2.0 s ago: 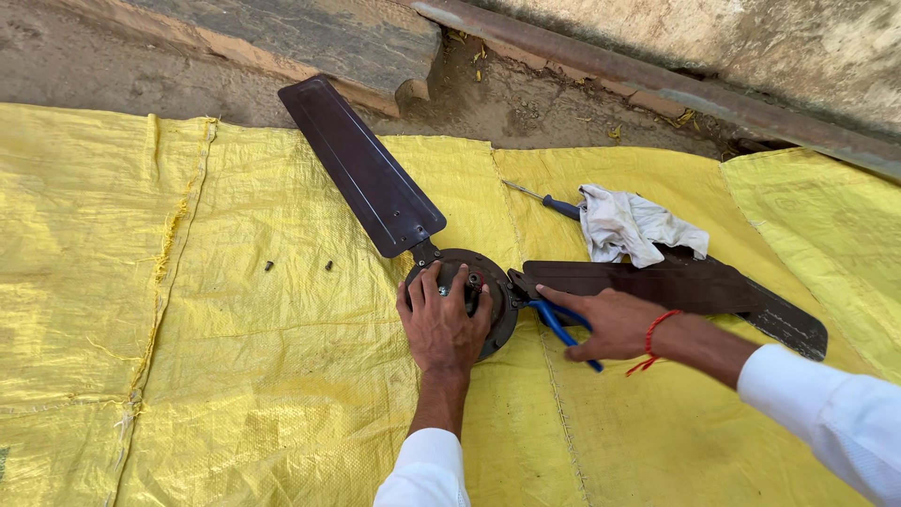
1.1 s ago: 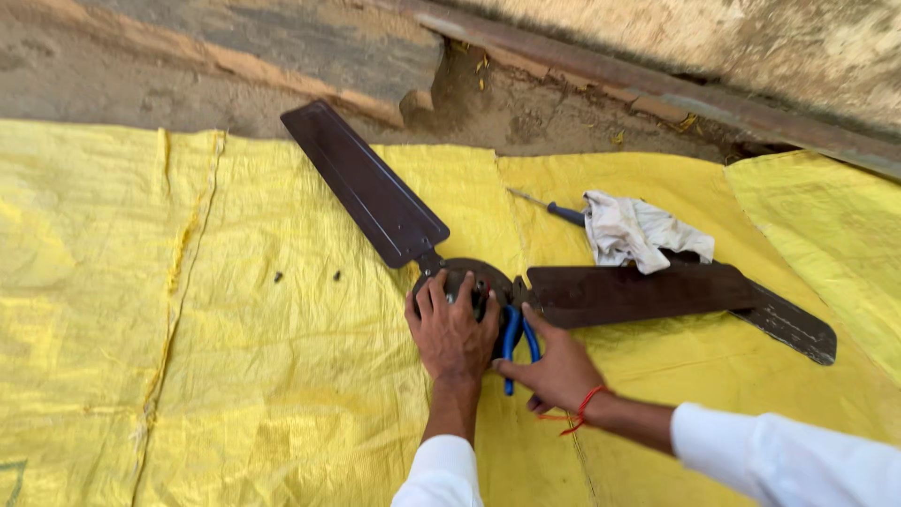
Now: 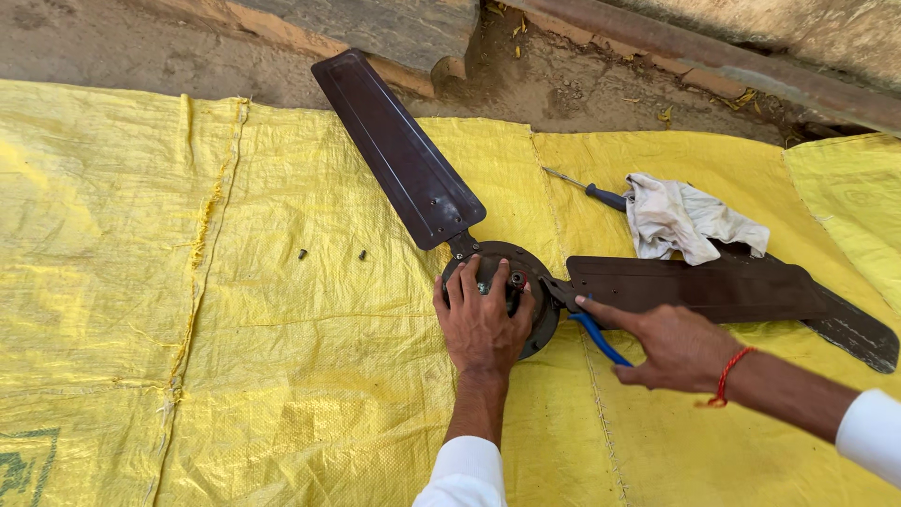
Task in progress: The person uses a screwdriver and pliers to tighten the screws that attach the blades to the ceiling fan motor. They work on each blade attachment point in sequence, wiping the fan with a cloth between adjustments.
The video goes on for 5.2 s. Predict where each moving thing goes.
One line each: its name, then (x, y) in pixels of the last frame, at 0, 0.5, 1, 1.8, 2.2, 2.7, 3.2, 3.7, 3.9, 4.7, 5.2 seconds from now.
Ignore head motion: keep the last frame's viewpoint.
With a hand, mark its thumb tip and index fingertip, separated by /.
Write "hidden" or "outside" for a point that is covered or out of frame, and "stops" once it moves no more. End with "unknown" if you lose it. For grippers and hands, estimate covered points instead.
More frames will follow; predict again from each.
blue-handled pliers: (586, 321) (582, 323) (575, 331) (561, 341) (586, 361) (576, 348) (572, 354) (574, 358) (580, 355) (563, 354) (580, 344)
right hand: (615, 377)/(575, 293) (592, 380)/(572, 292) (587, 382)/(570, 293) (540, 385)/(568, 309) (594, 418)/(582, 324) (579, 399)/(574, 313) (566, 407)/(576, 318) (571, 413)/(584, 322) (575, 405)/(597, 314) (539, 405)/(558, 321) (590, 404)/(570, 310)

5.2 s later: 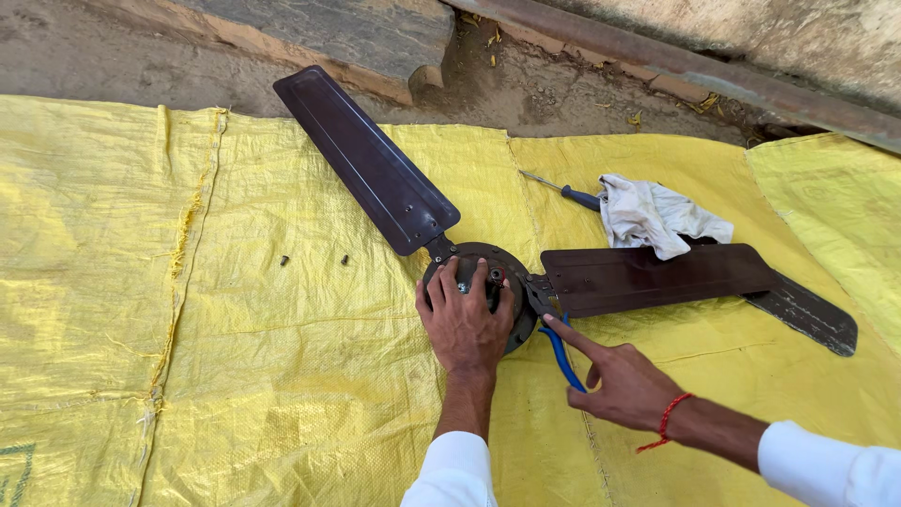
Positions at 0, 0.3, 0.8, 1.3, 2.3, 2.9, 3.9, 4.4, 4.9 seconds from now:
brown ceiling fan with two blades: (479, 299) (478, 298) (477, 298) (474, 297) (470, 297) (464, 301) (457, 304) (454, 306) (448, 306)
blue-handled pliers: (558, 338) (557, 339) (554, 343) (532, 340) (596, 368) stops
left hand: (504, 283)/(479, 264) (504, 283)/(480, 261) (505, 285)/(479, 263) (504, 283)/(478, 261) (484, 291)/(468, 266) (488, 296)/(463, 282) (482, 287)/(464, 288) (476, 284)/(455, 279) (412, 280)/(404, 259)
right hand: (569, 396)/(548, 305) (567, 398)/(550, 312) (556, 399)/(554, 309) (510, 377)/(548, 308) (619, 270)/(615, 271) (562, 202)/(570, 183) (467, 222)/(490, 172) (459, 229)/(477, 193) (457, 306)/(461, 264)

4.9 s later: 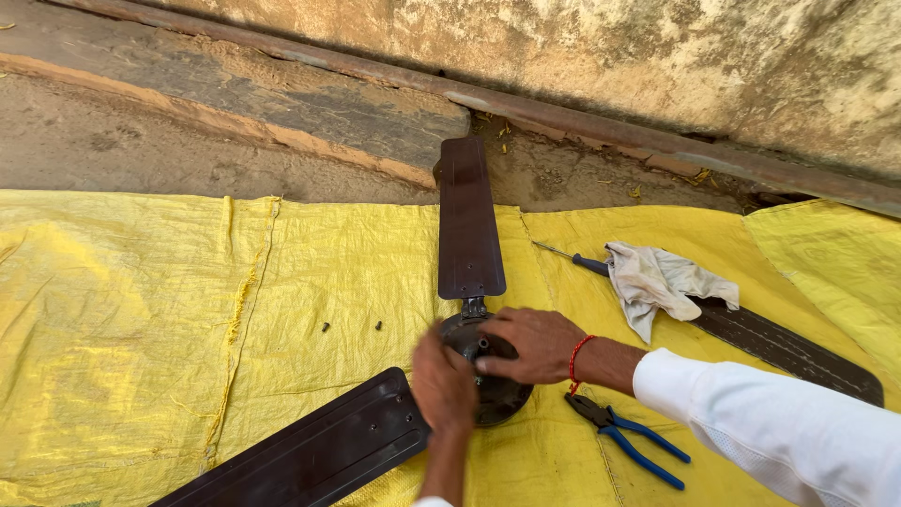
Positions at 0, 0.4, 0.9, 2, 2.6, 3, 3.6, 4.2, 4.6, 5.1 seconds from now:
white cloth rag: (659, 283) (659, 283) (659, 283) (659, 283) (659, 283) (659, 283) (674, 268) (593, 312) (572, 323) (572, 323)
scuffed dark fan blade: (749, 334) (749, 334) (749, 334) (749, 334) (749, 334) (749, 334) (749, 334) (749, 334) (742, 320) (726, 318)
left hand: (443, 345)/(435, 326) (396, 347)/(385, 336) (389, 333)/(371, 319) (381, 282)/(390, 274) (499, 368)/(487, 333) (493, 358)/(479, 336) (513, 344)/(488, 338) (497, 334)/(487, 330) (499, 329)/(491, 325) (493, 327)/(486, 326)
right hand: (485, 368)/(487, 330) (507, 389)/(492, 340) (508, 390)/(492, 340) (592, 353)/(574, 325) (618, 356)/(595, 327) (618, 337)/(594, 311) (649, 340)/(622, 305) (585, 321)/(597, 329) (641, 312)/(638, 273) (701, 338)/(706, 293)

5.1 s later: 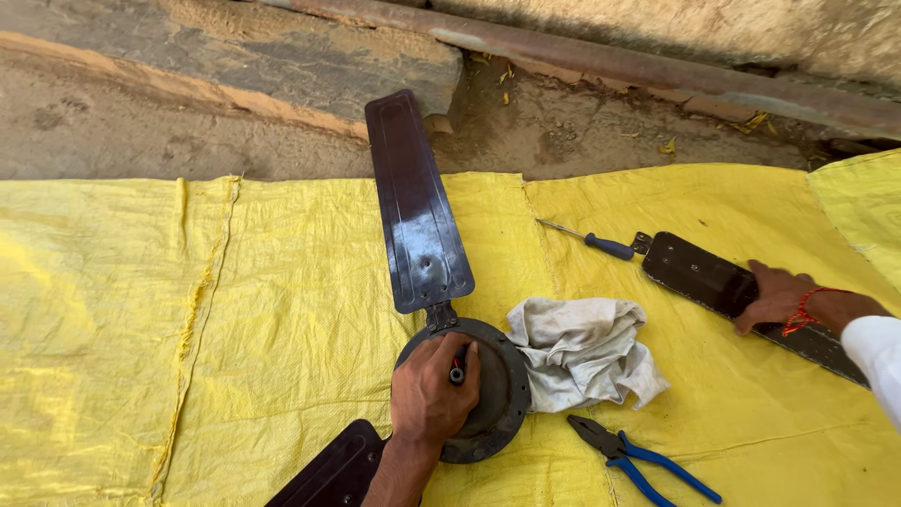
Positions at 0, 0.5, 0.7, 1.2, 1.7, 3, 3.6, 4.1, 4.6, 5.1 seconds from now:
scuffed dark fan blade: (774, 308) (773, 328) (699, 446) outside outside (679, 497) (676, 495) (677, 486) (682, 490) (680, 494)
left hand: (474, 348)/(466, 346) (473, 348)/(465, 347) (482, 360)/(460, 356) (417, 407)/(470, 405) (460, 396)/(501, 362) (554, 431)/(556, 433) (548, 425)/(558, 429) stops
right hand: (740, 332)/(750, 274) (725, 346)/(726, 266) (683, 473)/(650, 365) (579, 427)/(573, 398) (520, 455)/(514, 442) (533, 395)/(525, 375) (526, 392)/(521, 376) (525, 393)/(517, 385) (515, 399)/(532, 390) (519, 392)/(537, 378)

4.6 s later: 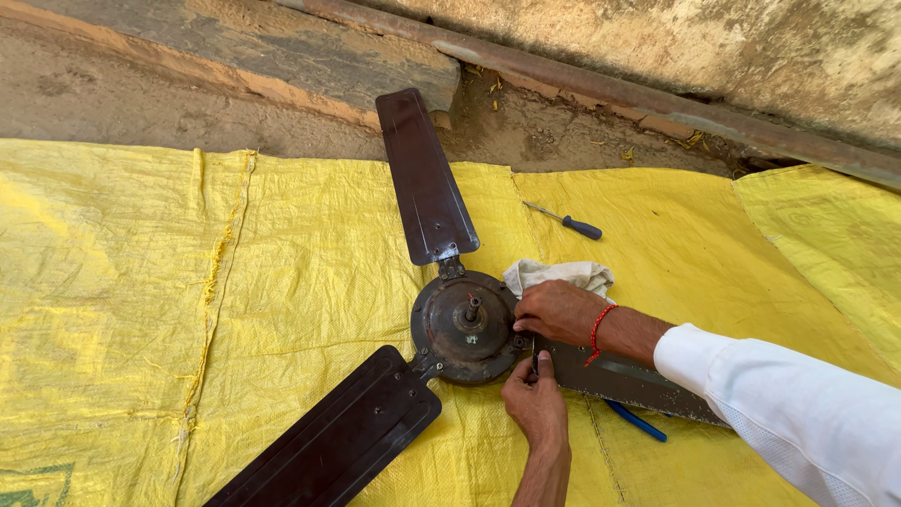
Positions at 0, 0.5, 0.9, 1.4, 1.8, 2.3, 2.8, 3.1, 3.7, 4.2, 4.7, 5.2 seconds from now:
left hand: (543, 355)/(548, 362) (542, 355)/(551, 365) (543, 353)/(549, 368) (476, 335)/(518, 354) (449, 326)/(492, 335) (448, 333)/(488, 338) (445, 338)/(491, 336) (449, 339)/(496, 323) (500, 316)/(507, 329) (570, 374)/(497, 343) (551, 371)/(503, 351) (551, 371)/(504, 352)
right hand: (518, 330)/(530, 326) (519, 328)/(534, 318) (514, 322)/(537, 319) (523, 331)/(529, 317) (517, 327)/(527, 316) (519, 325)/(537, 320) (526, 326)/(531, 310) (523, 343)/(497, 334) (537, 327)/(526, 324) (536, 344)/(526, 336) (527, 346)/(523, 342) (537, 349)/(522, 338)

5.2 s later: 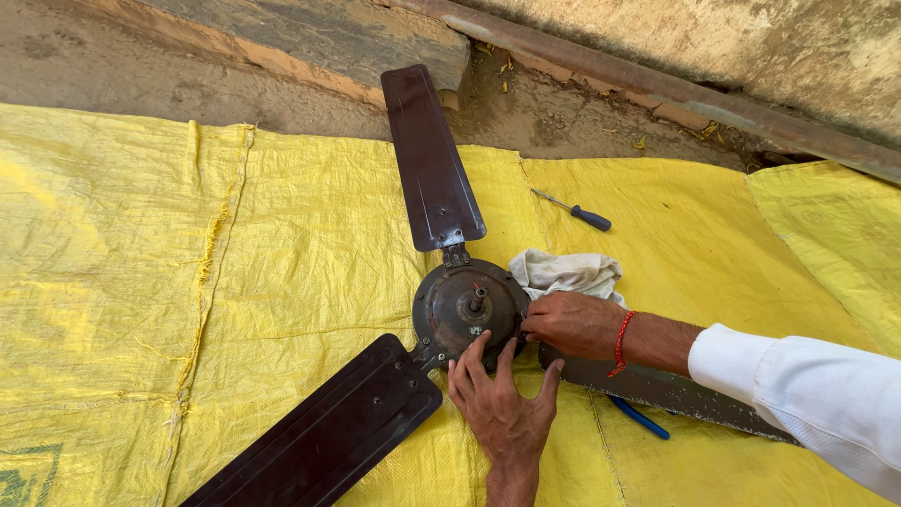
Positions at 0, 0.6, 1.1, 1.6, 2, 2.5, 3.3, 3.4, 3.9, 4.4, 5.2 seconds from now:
dark blue-handled screwdriver: (574, 210) (574, 210) (574, 210) (574, 210) (574, 210) (576, 209) (579, 206) (573, 212) (584, 270) (571, 283) (566, 290)
left hand: (559, 366)/(511, 344) (555, 363)/(510, 343) (553, 361)/(501, 339) (541, 332)/(529, 319) (535, 328)/(519, 309) (528, 338)/(519, 309) (533, 331)/(507, 298) (532, 333)/(513, 303) (542, 336)/(513, 307) (530, 335)/(512, 308) (532, 336)/(515, 309)
right hand: (544, 341)/(529, 330) (533, 342)/(531, 334) (522, 342)/(535, 327) (555, 299)/(569, 291) (610, 252)/(614, 248) (598, 245)/(605, 221) (600, 214)/(593, 195) (594, 222)/(585, 207) (599, 269)/(586, 263) (585, 287)/(570, 287) (587, 289)/(568, 291)

